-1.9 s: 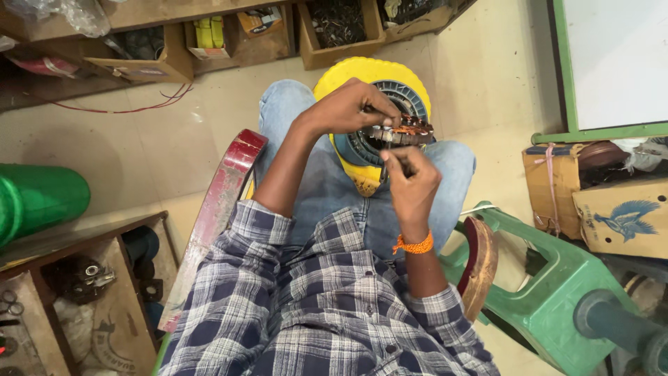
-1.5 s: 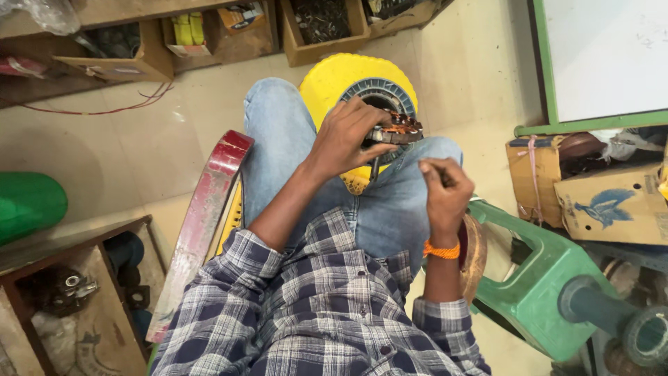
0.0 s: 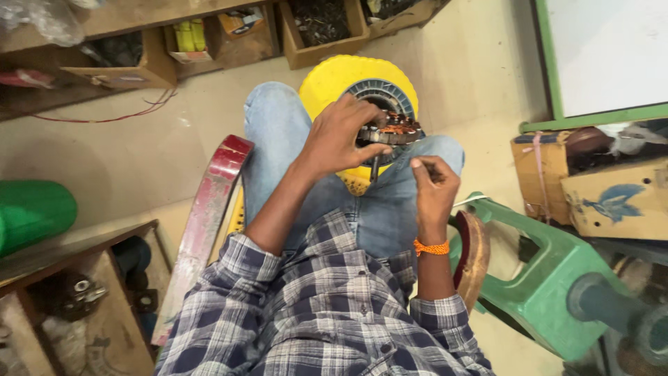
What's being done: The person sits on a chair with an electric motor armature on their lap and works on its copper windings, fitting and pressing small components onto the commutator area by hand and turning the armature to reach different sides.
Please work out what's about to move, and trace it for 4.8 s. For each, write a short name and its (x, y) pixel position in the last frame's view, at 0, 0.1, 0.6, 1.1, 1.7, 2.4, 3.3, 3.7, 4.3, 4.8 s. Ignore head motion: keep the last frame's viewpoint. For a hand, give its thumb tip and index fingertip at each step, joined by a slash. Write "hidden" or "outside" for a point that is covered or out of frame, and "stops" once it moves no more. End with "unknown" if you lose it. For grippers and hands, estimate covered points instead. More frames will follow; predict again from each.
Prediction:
left hand: (388, 153)/(380, 121) (391, 150)/(380, 121) (398, 147)/(383, 118) (394, 115)/(395, 107) (380, 125)/(389, 116) (392, 149)/(396, 122) (383, 124)/(393, 114) (397, 153)/(390, 121) (402, 129)/(388, 119) (380, 126)/(388, 116)
right hand: (413, 161)/(414, 162) (429, 158)/(431, 161) (413, 102)/(419, 103) (400, 99)/(408, 98) (383, 147)/(388, 146) (422, 142)/(425, 141) (383, 148)/(389, 149) (412, 165)/(412, 165) (405, 108)/(409, 105) (384, 144)/(388, 143)

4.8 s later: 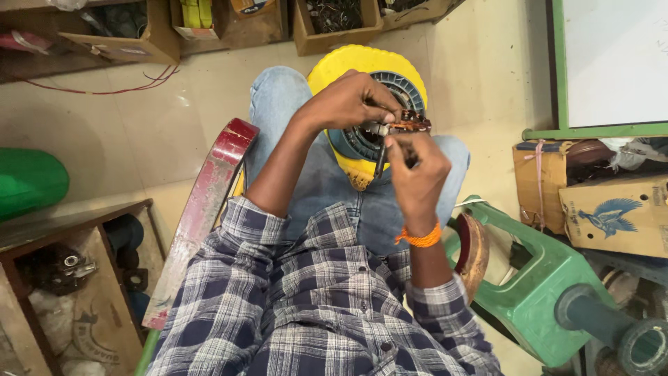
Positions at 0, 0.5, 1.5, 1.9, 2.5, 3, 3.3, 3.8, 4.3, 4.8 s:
left hand: (388, 122)/(397, 112) (398, 150)/(393, 118) (384, 121)/(393, 114) (386, 142)/(394, 115) (403, 142)/(391, 118) (382, 115)/(388, 111) (380, 119)/(391, 111) (396, 147)/(398, 118) (408, 116)/(412, 113) (385, 136)/(389, 119)
right hand: (391, 141)/(396, 140) (419, 165)/(419, 165) (399, 131)/(403, 129) (388, 157)/(389, 160) (411, 110)/(416, 107) (395, 132)/(398, 130) (375, 153)/(375, 156) (421, 130)/(425, 128) (408, 107)/(418, 106) (382, 162)/(383, 166)

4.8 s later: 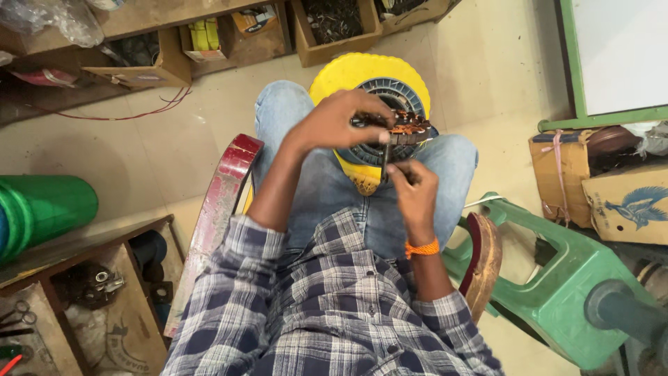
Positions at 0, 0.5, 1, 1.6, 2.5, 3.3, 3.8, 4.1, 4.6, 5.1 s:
left hand: (387, 140)/(390, 123) (400, 149)/(389, 120) (411, 118)/(413, 109) (387, 139)/(388, 122) (408, 118)/(405, 106) (395, 153)/(384, 125) (401, 146)/(388, 120) (402, 146)/(388, 119) (409, 140)/(388, 121) (389, 125)/(396, 118)
right hand: (388, 165)/(390, 169) (424, 120)/(431, 124) (414, 99)/(423, 102) (390, 165)/(388, 164) (412, 104)/(421, 103) (415, 162)/(413, 157) (412, 116)/(415, 116) (413, 132)/(421, 133) (412, 101)/(416, 102) (410, 138)/(419, 136)

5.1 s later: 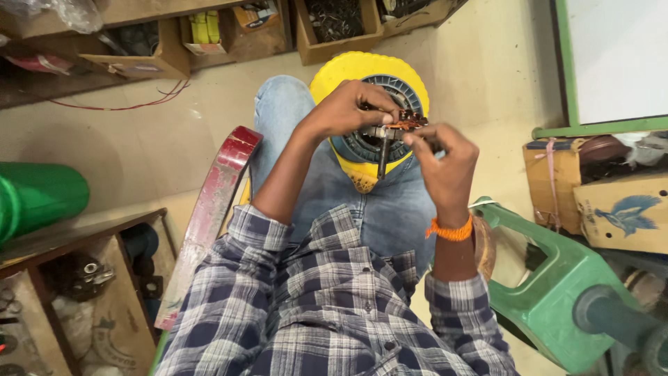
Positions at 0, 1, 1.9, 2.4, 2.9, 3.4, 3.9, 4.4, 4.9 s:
left hand: (388, 124)/(395, 116) (390, 156)/(384, 121) (373, 144)/(373, 119) (377, 142)/(376, 118) (394, 115)/(401, 103) (372, 123)/(379, 118) (387, 146)/(392, 121) stops
right hand: (408, 136)/(417, 135) (390, 155)/(387, 152) (391, 168)/(389, 167) (413, 117)/(416, 115) (402, 97)/(412, 94) (370, 151)/(371, 159) (410, 141)/(416, 138) (410, 152)/(416, 147) (420, 144)/(426, 143)

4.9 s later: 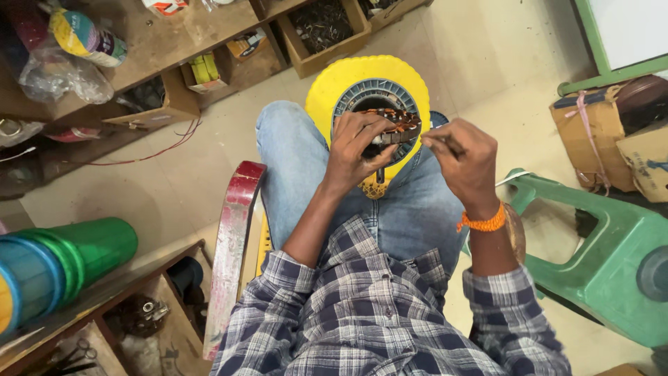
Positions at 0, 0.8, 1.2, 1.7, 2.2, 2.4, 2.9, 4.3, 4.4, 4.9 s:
left hand: (392, 146)/(388, 123) (385, 122)/(393, 113) (372, 121)/(382, 116) (527, 337)/(596, 347) outside outside (397, 149)/(390, 114) (377, 120)/(386, 111) (380, 127)/(385, 112) (395, 144)/(380, 121)
right hand: (425, 139)/(430, 137) (396, 127)/(403, 122) (383, 151)/(382, 152) (398, 154)/(395, 153) (397, 156)/(393, 155) (393, 160)/(389, 158) (402, 162)/(398, 159) (384, 151)/(385, 153) (384, 153)/(385, 154) (423, 128)/(426, 127)

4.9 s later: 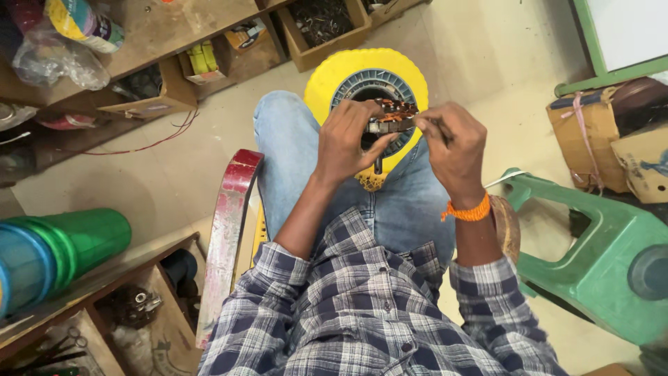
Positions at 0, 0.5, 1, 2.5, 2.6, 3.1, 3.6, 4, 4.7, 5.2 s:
left hand: (393, 136)/(379, 112) (401, 105)/(400, 91) (379, 116)/(389, 103) (381, 114)/(391, 105) (380, 115)/(389, 104) (405, 135)/(386, 109) (405, 106)/(404, 92) (380, 116)/(388, 104) (400, 133)/(387, 106) (405, 103)/(407, 95)
right hand: (422, 120)/(424, 119) (397, 88)/(410, 85) (384, 143)/(384, 147) (384, 144)/(384, 146) (381, 146)/(381, 147) (427, 125)/(427, 122) (403, 89)/(414, 85) (386, 140)/(388, 143) (421, 108)/(423, 106) (404, 88)/(414, 86)

